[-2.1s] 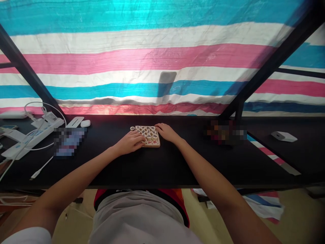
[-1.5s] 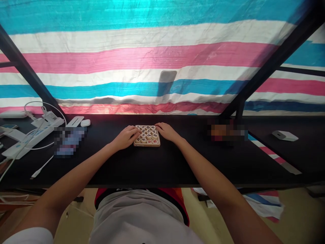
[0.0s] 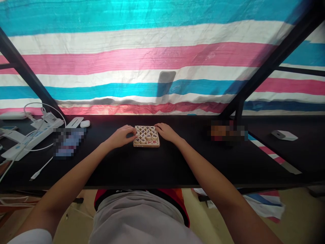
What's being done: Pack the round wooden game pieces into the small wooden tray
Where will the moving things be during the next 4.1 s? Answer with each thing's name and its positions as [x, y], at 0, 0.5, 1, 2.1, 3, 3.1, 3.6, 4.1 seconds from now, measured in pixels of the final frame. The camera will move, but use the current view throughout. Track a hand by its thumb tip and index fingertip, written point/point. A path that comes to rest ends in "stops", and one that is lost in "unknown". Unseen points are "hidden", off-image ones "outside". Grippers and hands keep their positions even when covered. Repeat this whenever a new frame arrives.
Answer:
left hand: [137, 137]/[135, 137] [147, 143]/[149, 143] [147, 145]/[150, 143] [149, 142]/[150, 141] [130, 131]/[131, 131] [131, 131]/[132, 131] [132, 131]/[133, 132] [133, 131]/[132, 131]
right hand: [156, 127]/[153, 127] [156, 127]/[153, 127] [156, 127]/[153, 127] [155, 128]/[153, 127] [151, 133]/[155, 137] [151, 133]/[156, 137] [154, 132]/[158, 138] [155, 132]/[158, 138]

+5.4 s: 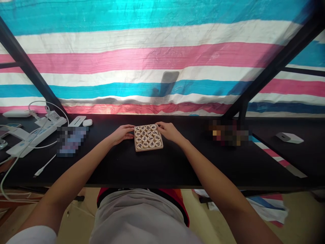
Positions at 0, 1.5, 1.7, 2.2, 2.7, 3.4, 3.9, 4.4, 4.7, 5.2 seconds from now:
small wooden tray of game pieces: [148, 137] [149, 133] [149, 134] [148, 139] [147, 143] [146, 140] [145, 133] [145, 129] [147, 127] [147, 127]
printed cardboard box lid: hidden [124, 121] [125, 117] [149, 126] [149, 133] [146, 134] [145, 131] [145, 128] [147, 126] [147, 130]
left hand: [135, 129]/[136, 128] [112, 112]/[114, 108] [116, 113]/[116, 107] [138, 139]/[145, 138] [138, 133]/[142, 131] [139, 135]/[135, 136] [139, 131]/[138, 127] [138, 131]/[136, 125] [136, 131]/[136, 125] [133, 131]/[137, 126]
right hand: [157, 128]/[154, 126] [159, 127]/[155, 126] [159, 128]/[154, 126] [159, 123]/[156, 130] [154, 128]/[154, 126] [151, 131]/[155, 135] [152, 129]/[150, 130] [153, 128]/[151, 127] [153, 131]/[153, 126] [155, 132]/[152, 126]

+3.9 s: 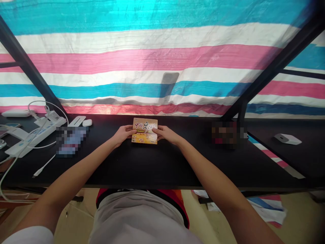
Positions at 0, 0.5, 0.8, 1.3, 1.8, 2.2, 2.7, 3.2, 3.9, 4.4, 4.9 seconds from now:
small wooden tray of game pieces: [145, 133] [145, 129] [147, 128] [147, 128] [147, 129] [146, 132] [147, 129] [149, 127] [150, 127] [146, 131] [139, 128]
printed cardboard box lid: [145, 131] [145, 128] [147, 126] [147, 130] [147, 127] [146, 130] [147, 128] [150, 125] [151, 125] [146, 130] [138, 127]
left hand: [139, 131]/[138, 128] [137, 131]/[136, 125] [136, 132]/[136, 125] [133, 131]/[137, 126] [137, 127]/[138, 123] [137, 129]/[132, 120] [130, 122]/[135, 122] [132, 125]/[141, 119] [134, 127]/[143, 124] [138, 128]/[140, 130] [133, 127]/[137, 129]
right hand: [152, 129]/[150, 130] [152, 128]/[151, 127] [153, 131]/[153, 126] [154, 132]/[151, 126] [154, 124]/[153, 124] [153, 125]/[155, 121] [153, 127]/[151, 125] [154, 127]/[150, 125] [155, 126]/[153, 125] [154, 125]/[153, 122] [158, 127]/[149, 121]

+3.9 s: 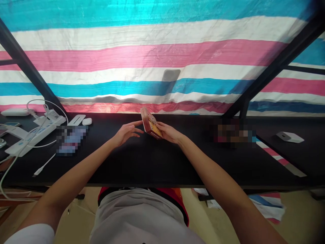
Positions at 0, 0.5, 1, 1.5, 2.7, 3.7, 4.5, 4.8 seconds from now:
small wooden tray of game pieces: [150, 125] [146, 130] [139, 127] [140, 128] [140, 126] [143, 127] [150, 127] [152, 128]
printed cardboard box lid: [151, 124] [146, 129] [138, 126] [139, 126] [139, 125] [143, 126] [151, 125] [153, 126]
left hand: [134, 126]/[143, 123] [138, 127]/[140, 128] [133, 126]/[137, 128] [135, 126]/[139, 129] [133, 124]/[136, 126] [138, 128]/[134, 120] [142, 137]/[144, 120] [144, 140]/[144, 120]
right hand: [155, 124]/[153, 123] [154, 123]/[153, 121] [159, 126]/[149, 120] [159, 128]/[149, 122] [160, 123]/[151, 122] [152, 129]/[149, 122] [154, 124]/[150, 126] [153, 126]/[150, 129]

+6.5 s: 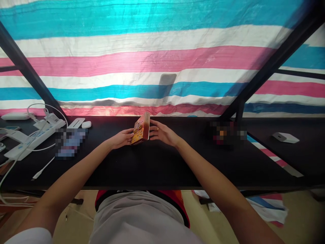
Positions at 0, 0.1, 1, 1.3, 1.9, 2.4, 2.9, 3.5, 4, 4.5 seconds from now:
small wooden tray of game pieces: [142, 129] [143, 129] [148, 128] [148, 129] [146, 140] [145, 144] [145, 144] [145, 144] [145, 144] [144, 140]
printed cardboard box lid: [141, 128] [143, 128] [150, 127] [149, 128] [145, 138] [146, 136] [147, 130] [155, 120] [162, 115] [161, 125]
left hand: [136, 134]/[138, 130] [135, 131]/[137, 128] [143, 143]/[143, 122] [139, 131]/[141, 124] [138, 135]/[136, 137] [137, 133]/[135, 138] [133, 125]/[135, 128] [136, 131]/[137, 128] [136, 134]/[137, 130] [136, 134]/[136, 129]
right hand: [157, 124]/[149, 120] [157, 122]/[150, 121] [153, 127]/[148, 130] [154, 125]/[153, 127] [149, 133]/[151, 128] [150, 132]/[151, 129] [153, 125]/[150, 126] [165, 116]/[162, 119] [168, 121]/[167, 117] [165, 129]/[163, 132]

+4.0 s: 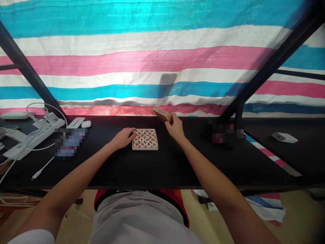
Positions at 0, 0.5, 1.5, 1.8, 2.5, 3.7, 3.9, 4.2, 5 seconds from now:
small wooden tray of game pieces: [145, 139] [145, 139] [141, 136] [141, 136] [142, 133] [142, 132] [143, 132] [142, 133] [138, 133]
printed cardboard box lid: [162, 115] [161, 125] [164, 133] [163, 133] [163, 131] [164, 128] [164, 127] [165, 125] [166, 128]
left hand: [136, 134]/[137, 130] [136, 134]/[136, 129] [134, 137]/[132, 125] [136, 149]/[136, 127] [139, 143]/[133, 124] [133, 132]/[133, 126] [132, 133]/[133, 126] [132, 135]/[132, 126] [129, 133]/[130, 134]
right hand: [168, 121]/[167, 117] [165, 129]/[163, 132] [158, 133]/[156, 132] [156, 134]/[154, 132] [155, 133]/[153, 132] [158, 131]/[156, 131] [159, 136]/[155, 132] [160, 132]/[155, 131] [150, 132]/[149, 136]

